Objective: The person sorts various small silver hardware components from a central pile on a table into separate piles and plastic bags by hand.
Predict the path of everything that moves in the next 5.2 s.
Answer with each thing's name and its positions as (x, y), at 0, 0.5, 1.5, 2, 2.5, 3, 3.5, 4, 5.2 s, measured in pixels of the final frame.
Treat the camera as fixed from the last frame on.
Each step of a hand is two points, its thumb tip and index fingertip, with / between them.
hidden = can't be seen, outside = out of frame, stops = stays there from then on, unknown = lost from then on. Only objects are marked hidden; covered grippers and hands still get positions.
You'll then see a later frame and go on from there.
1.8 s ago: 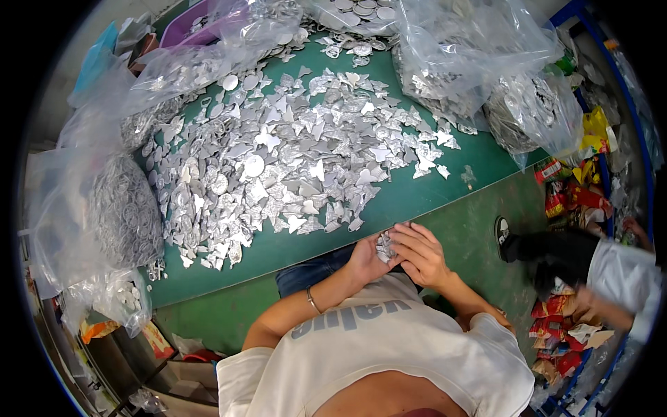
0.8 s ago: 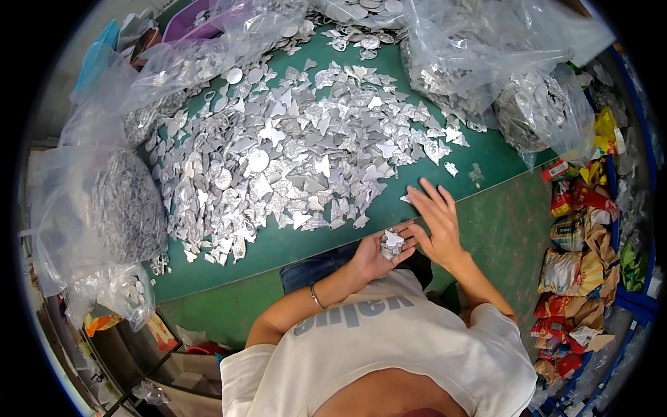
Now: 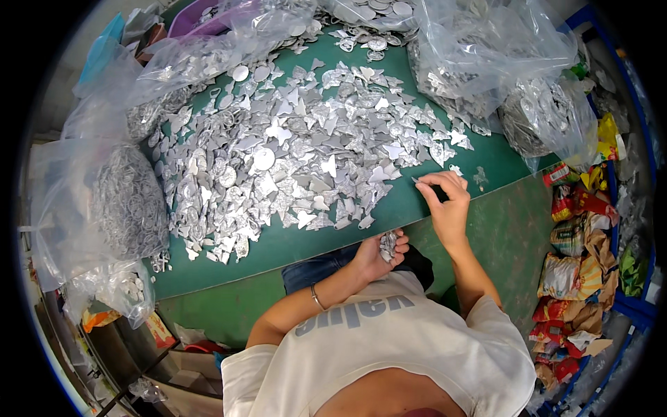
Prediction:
handful of flat silver pieces: (388, 246) (387, 247) (386, 246) (387, 249) (415, 241) (405, 207) hidden hidden (354, 155)
small silver shard: (415, 180) (436, 188) (438, 198) (497, 146) stops
left hand: (392, 227)/(397, 234) (391, 226)/(396, 235) (391, 226)/(394, 234) (395, 234)/(402, 230) (416, 218)/(432, 225) (416, 209)/(423, 200) (409, 159)/(413, 136) (407, 151)/(407, 139) (351, 145)/(354, 140)
right hand: (418, 187)/(423, 184) (441, 192)/(432, 188) (440, 200)/(449, 196) (501, 147)/(506, 148) (439, 191)/(455, 163) (431, 189)/(442, 162) (418, 168)/(432, 152) (581, 116)/(588, 112) (428, 132)/(438, 118)

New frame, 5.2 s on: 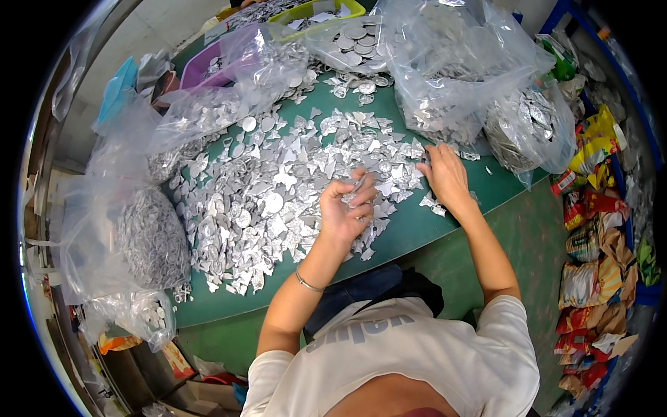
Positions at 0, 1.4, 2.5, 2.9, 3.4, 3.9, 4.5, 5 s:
handful of flat silver pieces: (351, 195) (389, 229) hidden hidden (357, 188) hidden hidden (381, 193)
left hand: (347, 186)/(350, 181) (388, 193)/(405, 200) (350, 148)/(340, 134) (386, 184)/(388, 162) (370, 187)/(366, 174) (396, 203)/(386, 189) (399, 202)/(393, 188) (397, 196)/(392, 190)
right hand: (420, 165)/(429, 150) (402, 215)/(395, 208) (398, 177)/(411, 175) (393, 171)/(395, 177) (542, 112)/(545, 109) (403, 198)/(421, 188) (400, 173)/(407, 171) (433, 154)/(428, 150)

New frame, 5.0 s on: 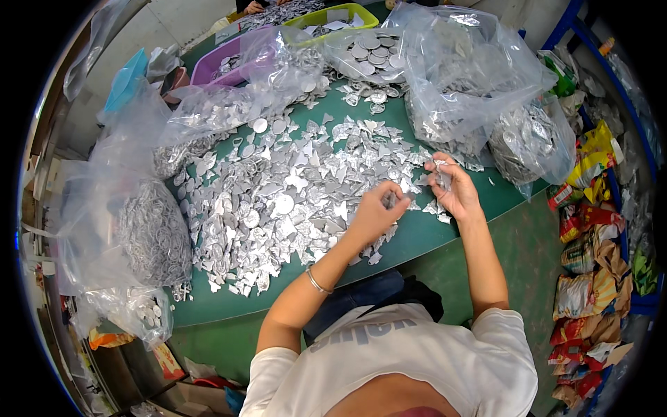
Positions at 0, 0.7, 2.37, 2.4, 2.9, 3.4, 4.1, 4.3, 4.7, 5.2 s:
handful of flat silver pieces: (390, 199) (365, 204) (355, 194) stops
small bunch of silver pieces: (443, 178) hidden (419, 199) (423, 201) (421, 196) (419, 190) (418, 177) (418, 174) (417, 167) (413, 160)
left hand: (405, 203)/(400, 197) (366, 184)/(378, 183) (344, 169)/(368, 167) (344, 170)/(367, 168) (340, 168)/(360, 174) (341, 168)/(360, 172) stops
right hand: (440, 164)/(435, 160) (401, 188)/(421, 190) (412, 184)/(409, 187) (414, 183)/(412, 187) (397, 183)/(397, 175) (408, 161)/(401, 164) (390, 171)/(391, 164) (385, 178)/(390, 165) (417, 138)/(406, 141) (395, 178)/(396, 171)

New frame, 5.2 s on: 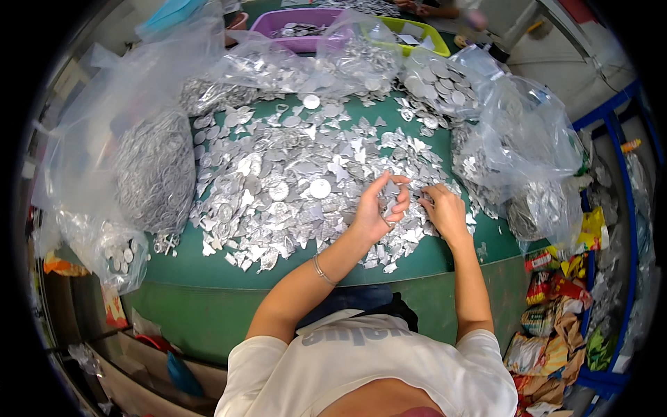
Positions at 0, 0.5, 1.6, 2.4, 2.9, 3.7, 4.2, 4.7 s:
handful of flat silver pieces: (388, 199) (389, 200) hidden (384, 197) (380, 188) (376, 185) (339, 171) (247, 94)
small bunch of silver pieces: (447, 190) (445, 183) (447, 175) (445, 180) (405, 178) hidden hidden hidden
right hand: (422, 200)/(425, 194) (458, 167)/(448, 160) (452, 155)/(443, 153) (448, 162)/(443, 158) (391, 164)/(394, 156) (401, 172)/(394, 156) (407, 173)/(397, 166) (387, 175)/(380, 176)

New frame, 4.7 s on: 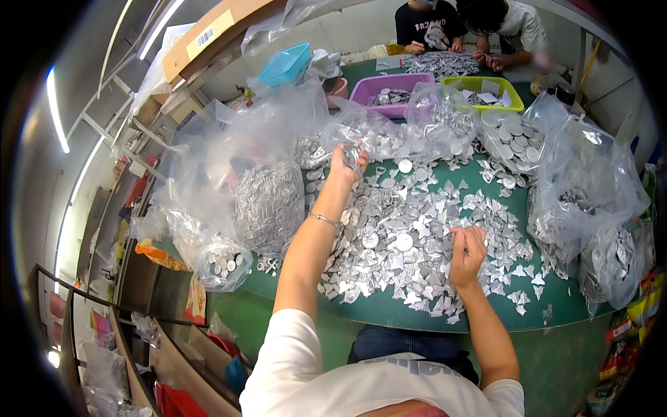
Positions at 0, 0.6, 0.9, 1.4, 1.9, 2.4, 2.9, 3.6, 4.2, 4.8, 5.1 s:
handful of flat silver pieces: (351, 156) (362, 131) (356, 126) hidden hidden hidden hidden hidden hidden hidden hidden
left hand: (348, 143)/(359, 143) (344, 116)/(358, 117) (340, 105)/(352, 102) (421, 188)/(428, 179) (464, 299)/(483, 276) (466, 299)/(483, 276) unknown
right hand: (459, 234)/(453, 234) (457, 232)/(452, 233) (463, 231)/(458, 231) (532, 223)/(524, 222) (500, 261)/(505, 253) (527, 246)/(520, 243) (504, 210)/(509, 204) (490, 220)/(501, 220) (497, 225)/(502, 241) (566, 218)/(565, 215) (560, 207)/(548, 201)

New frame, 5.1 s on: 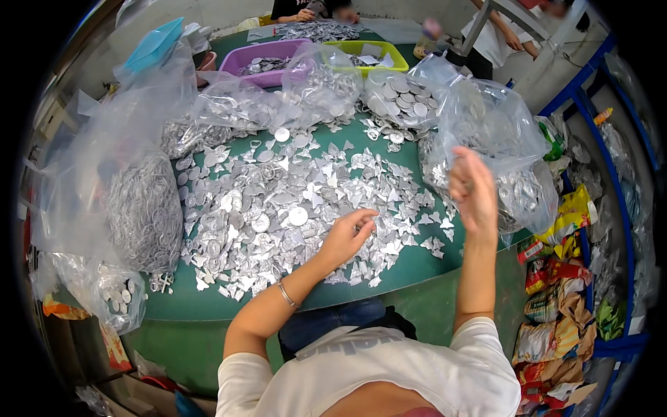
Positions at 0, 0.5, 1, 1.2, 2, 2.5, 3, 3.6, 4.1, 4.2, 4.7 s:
round silver disc: hidden hidden (359, 204) (330, 214) (97, 287) (84, 249) hidden hidden hidden hidden hidden
left hand: (370, 225)/(376, 215) (373, 233)/(376, 219) (350, 202)/(358, 213) (320, 211)/(328, 222) (94, 295)/(98, 285) (82, 253)/(89, 252) (87, 229)/(88, 224) (108, 278)/(93, 280) (329, 185)/(322, 158) (336, 188)/(330, 164) (335, 242)/(349, 226)
right hand: (468, 155)/(453, 150) (389, 200)/(373, 201) (388, 215)/(370, 202) (370, 236)/(357, 232) (377, 226)/(374, 231) (364, 229)/(365, 233) (365, 232)/(365, 236) (399, 205)/(397, 202) (347, 214)/(348, 186) (351, 228)/(349, 198) (368, 216)/(365, 209)

